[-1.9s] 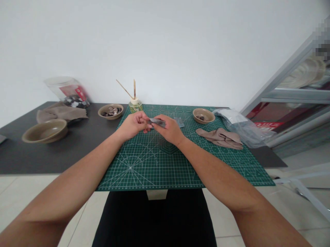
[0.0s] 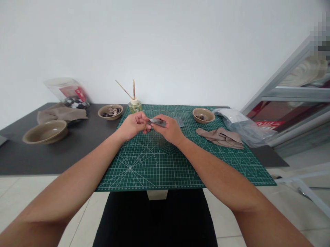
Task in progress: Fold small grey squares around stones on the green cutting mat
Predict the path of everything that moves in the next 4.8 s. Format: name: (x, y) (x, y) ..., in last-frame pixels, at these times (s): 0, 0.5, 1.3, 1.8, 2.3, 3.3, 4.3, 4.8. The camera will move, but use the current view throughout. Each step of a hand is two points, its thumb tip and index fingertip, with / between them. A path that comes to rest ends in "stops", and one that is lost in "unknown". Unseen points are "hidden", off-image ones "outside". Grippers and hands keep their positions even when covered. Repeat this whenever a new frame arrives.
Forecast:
light grey sandpaper square: (157, 122) (157, 121) (157, 121) (157, 123) (156, 122) (159, 119) (151, 120) (151, 119)
left hand: (153, 129)/(146, 122) (152, 128)/(146, 122) (151, 120)/(151, 117) (152, 124)/(147, 121) (151, 125)/(145, 122) (152, 124)/(151, 118) (149, 123)/(144, 121) (151, 123)/(145, 121)
right hand: (151, 125)/(151, 123) (151, 125)/(151, 122) (155, 122)/(151, 120) (151, 125)/(152, 123) (151, 125)/(153, 124) (157, 120)/(155, 119) (156, 124)/(147, 114) (156, 124)/(148, 114)

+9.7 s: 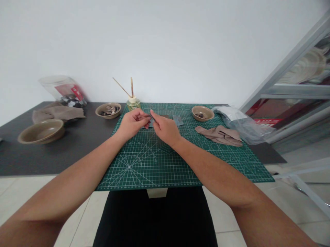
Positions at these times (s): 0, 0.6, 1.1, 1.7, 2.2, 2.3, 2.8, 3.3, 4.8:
light grey sandpaper square: (153, 117) (150, 119) (151, 120) (150, 120) (151, 119) (151, 118) (152, 118) (153, 118) (154, 138)
small dark stone: (149, 119) (148, 123) (149, 120) (147, 122) (148, 120) (148, 119) (147, 116) (143, 113) (171, 109)
left hand: (152, 121)/(147, 118) (151, 124)/(150, 121) (151, 121)/(146, 119) (150, 123)/(145, 119) (150, 120)/(144, 118) (150, 120)/(145, 117) (149, 118)/(143, 116) (145, 115)/(138, 112) (128, 107)/(127, 103)
right hand: (155, 121)/(150, 110) (155, 123)/(146, 114) (155, 123)/(147, 113) (153, 124)/(144, 114) (154, 123)/(146, 113) (155, 123)/(147, 112) (154, 123)/(146, 112) (155, 122)/(151, 114) (171, 106)/(174, 107)

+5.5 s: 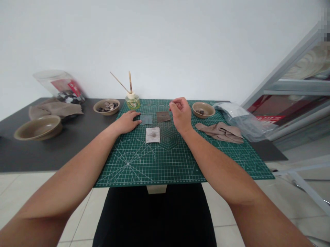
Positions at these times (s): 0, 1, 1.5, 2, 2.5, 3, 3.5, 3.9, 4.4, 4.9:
small dark stone: (171, 104) (170, 104) (158, 114) (154, 134) (153, 134) (152, 135) (149, 135) (151, 135) stops
left hand: (140, 120)/(140, 114) (147, 123)/(145, 117) (149, 121)/(148, 116) (152, 138)/(152, 133) (150, 140)/(151, 135) (150, 139)/(151, 133) (149, 143)/(150, 134) stops
right hand: (170, 103)/(173, 104) (169, 103)/(172, 103) (157, 116)/(159, 115) (156, 138)/(153, 135) (153, 138)/(151, 136) (152, 138)/(151, 136) (149, 138)/(149, 136) (151, 138)/(150, 136) stops

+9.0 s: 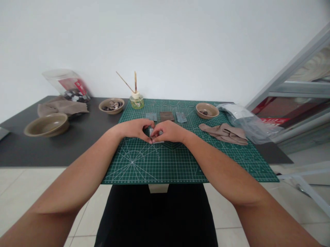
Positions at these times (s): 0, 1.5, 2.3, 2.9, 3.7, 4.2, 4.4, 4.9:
small dark stone: (152, 139) (156, 135) (155, 132) (153, 134) (155, 132) (156, 133) (155, 134) (153, 135)
right hand: (153, 143)/(151, 140) (157, 138)/(155, 135) (156, 135)/(156, 133) (155, 137)/(153, 135) (156, 136)/(156, 134) (154, 136)/(156, 134) (154, 137)/(156, 134) (152, 139)/(151, 135)

